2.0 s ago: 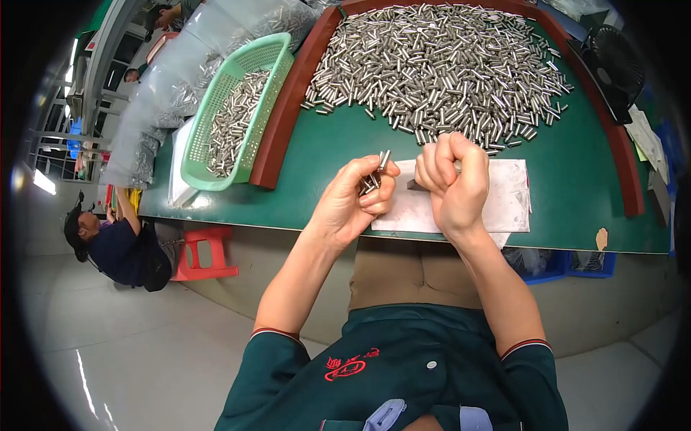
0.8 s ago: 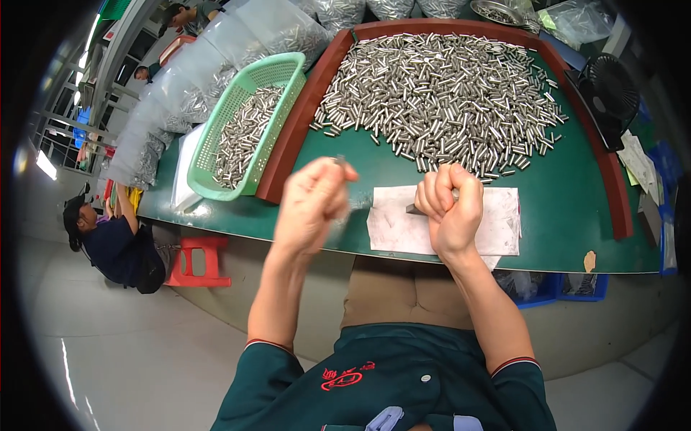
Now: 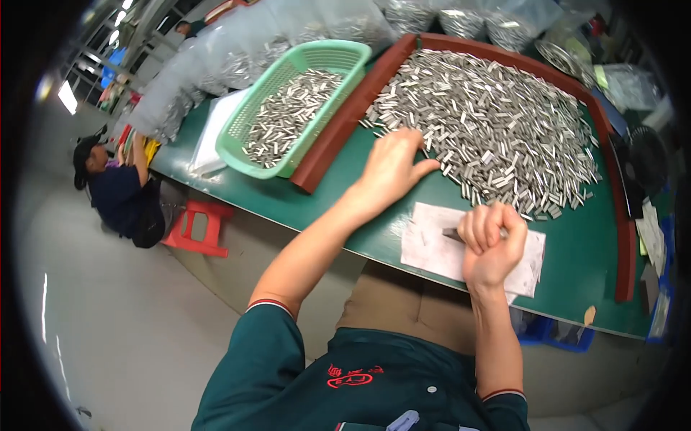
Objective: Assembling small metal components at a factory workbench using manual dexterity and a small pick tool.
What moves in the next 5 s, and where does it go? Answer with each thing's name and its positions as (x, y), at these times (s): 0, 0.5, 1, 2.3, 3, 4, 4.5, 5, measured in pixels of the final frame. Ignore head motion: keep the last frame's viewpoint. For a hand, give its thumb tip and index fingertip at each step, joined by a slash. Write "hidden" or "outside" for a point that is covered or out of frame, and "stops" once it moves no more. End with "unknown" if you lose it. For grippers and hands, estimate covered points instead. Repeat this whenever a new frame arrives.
small metal pick tool: (451, 234) (451, 232) (453, 230) (458, 222) hidden (456, 224) stops
small metal pin: hidden (438, 166) (432, 176) (434, 233) hidden (427, 210) hidden hidden
left hand: (431, 165)/(414, 151) (433, 176)/(434, 167) (427, 178)/(434, 175) (422, 230)/(425, 227) (425, 233)/(426, 229) (422, 204)/(429, 208) (420, 157)/(411, 156) (412, 161)/(408, 160)
right hand: (504, 205)/(494, 241) (509, 208)/(496, 246) (504, 210)/(494, 245) (504, 199)/(494, 236) (473, 203)/(469, 241) (489, 197)/(482, 233) stops

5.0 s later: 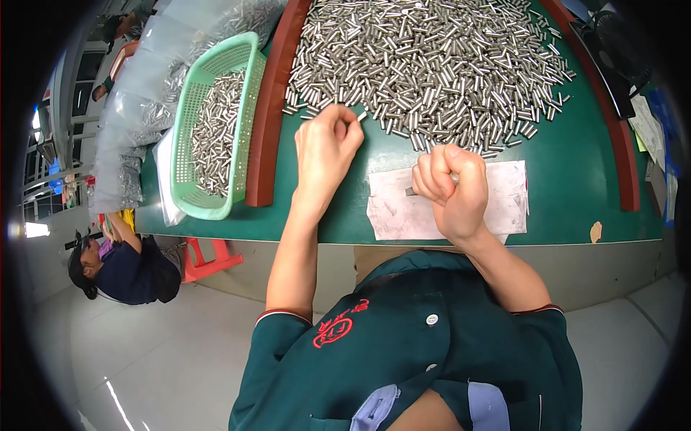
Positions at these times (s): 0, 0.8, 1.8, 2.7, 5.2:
small metal pin: (361, 116) (376, 168) (398, 199) hidden (393, 186)
left hand: (352, 127)/(346, 127) (375, 171)/(368, 170) (390, 203)/(387, 201) (393, 199)/(388, 198) (388, 193)/(384, 188)
right hand: (442, 152)/(450, 192) (445, 146)/(451, 189) (456, 149)/(457, 191) (419, 180)/(416, 209) (451, 149)/(456, 190)

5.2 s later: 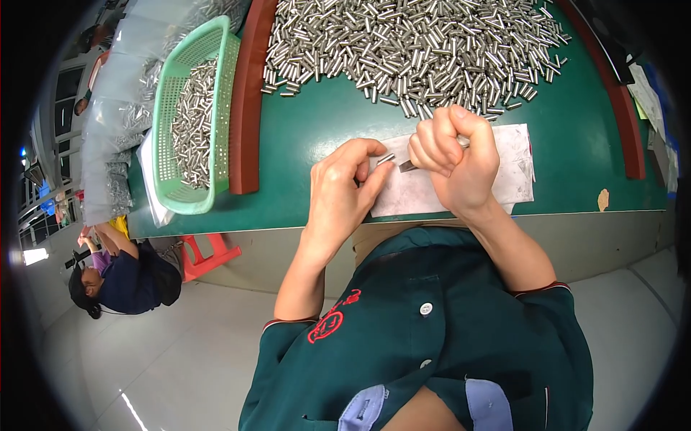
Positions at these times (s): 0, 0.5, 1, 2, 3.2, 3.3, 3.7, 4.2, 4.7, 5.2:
small metal pick tool: (408, 166) (408, 155) (403, 156) stops
small metal pin: (385, 158) (387, 159) (389, 159) (391, 159) (368, 150) (368, 150) hidden hidden hidden hidden
right hand: (446, 111)/(456, 156) (458, 112)/(462, 157) (450, 108)/(454, 155) (455, 108)/(456, 157) (435, 112)/(442, 156) (437, 112)/(443, 156) (440, 115)/(447, 159) stops

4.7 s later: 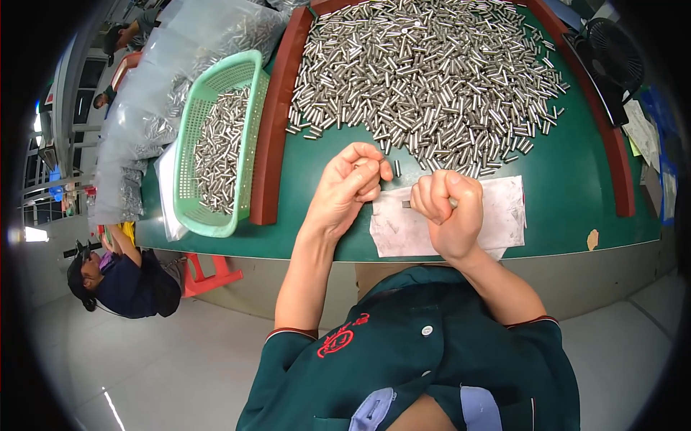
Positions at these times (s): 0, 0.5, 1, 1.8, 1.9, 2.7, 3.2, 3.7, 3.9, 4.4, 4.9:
small metal pin: hidden hidden (345, 130) (365, 163) (365, 165) hidden hidden hidden hidden hidden hidden
small metal pin: hidden hidden hidden hidden hidden hidden (381, 137) (358, 150) (363, 158) (368, 168) (365, 168)
left hand: (369, 162)/(375, 155) (358, 155)/(373, 153) (337, 143)/(330, 134) (354, 162)/(361, 159) (354, 162)/(362, 161) unknown

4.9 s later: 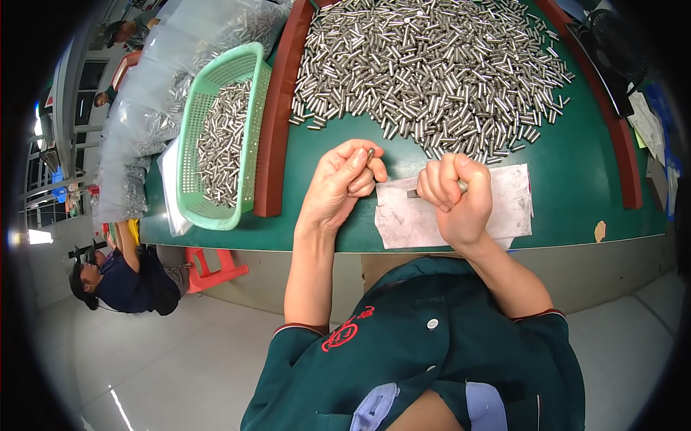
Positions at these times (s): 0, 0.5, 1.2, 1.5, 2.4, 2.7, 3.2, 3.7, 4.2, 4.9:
small metal pin: (369, 155) (398, 188) (403, 191) (403, 191) (362, 171) hidden hidden hidden hidden hidden
small metal pin: hidden hidden hidden hidden hidden hidden (388, 146) (378, 172) (399, 200) (402, 198)
left hand: (359, 150)/(377, 151) (395, 195)/(386, 189) (393, 194)/(388, 193) (394, 195)/(388, 194) (350, 169)/(363, 169) (340, 142)/(361, 163) (375, 147)/(375, 142) (368, 173)/(376, 169) (396, 205)/(390, 196) (394, 202)/(386, 203)

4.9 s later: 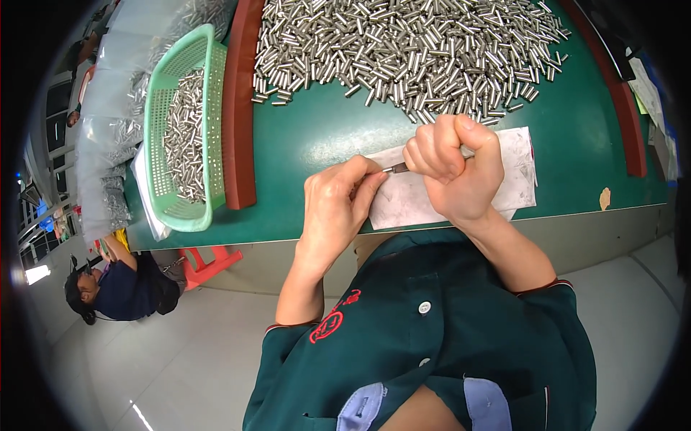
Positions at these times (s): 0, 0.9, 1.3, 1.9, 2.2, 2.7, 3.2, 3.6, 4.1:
small metal pin: (387, 170) (350, 158) hidden hidden hidden hidden hidden hidden hidden
small metal pin: hidden hidden hidden (353, 90) (359, 147) (359, 149) hidden hidden hidden
small metal pin: hidden hidden hidden hidden (351, 90) (351, 90) (351, 90) (342, 136) (349, 142)
left hand: (377, 175)/(369, 178) (337, 159)/(345, 159) (355, 121)/(352, 131) (359, 113)/(356, 122) (353, 154)/(356, 144) (351, 150)/(363, 143) (347, 98)/(337, 100) (327, 137)/(331, 141) (337, 141)/(355, 138)
right hand: (456, 117)/(458, 167) (428, 124)/(442, 169) (432, 121)/(446, 165) (431, 122)/(444, 165) (433, 122)/(446, 167) (435, 119)/(446, 164) stops

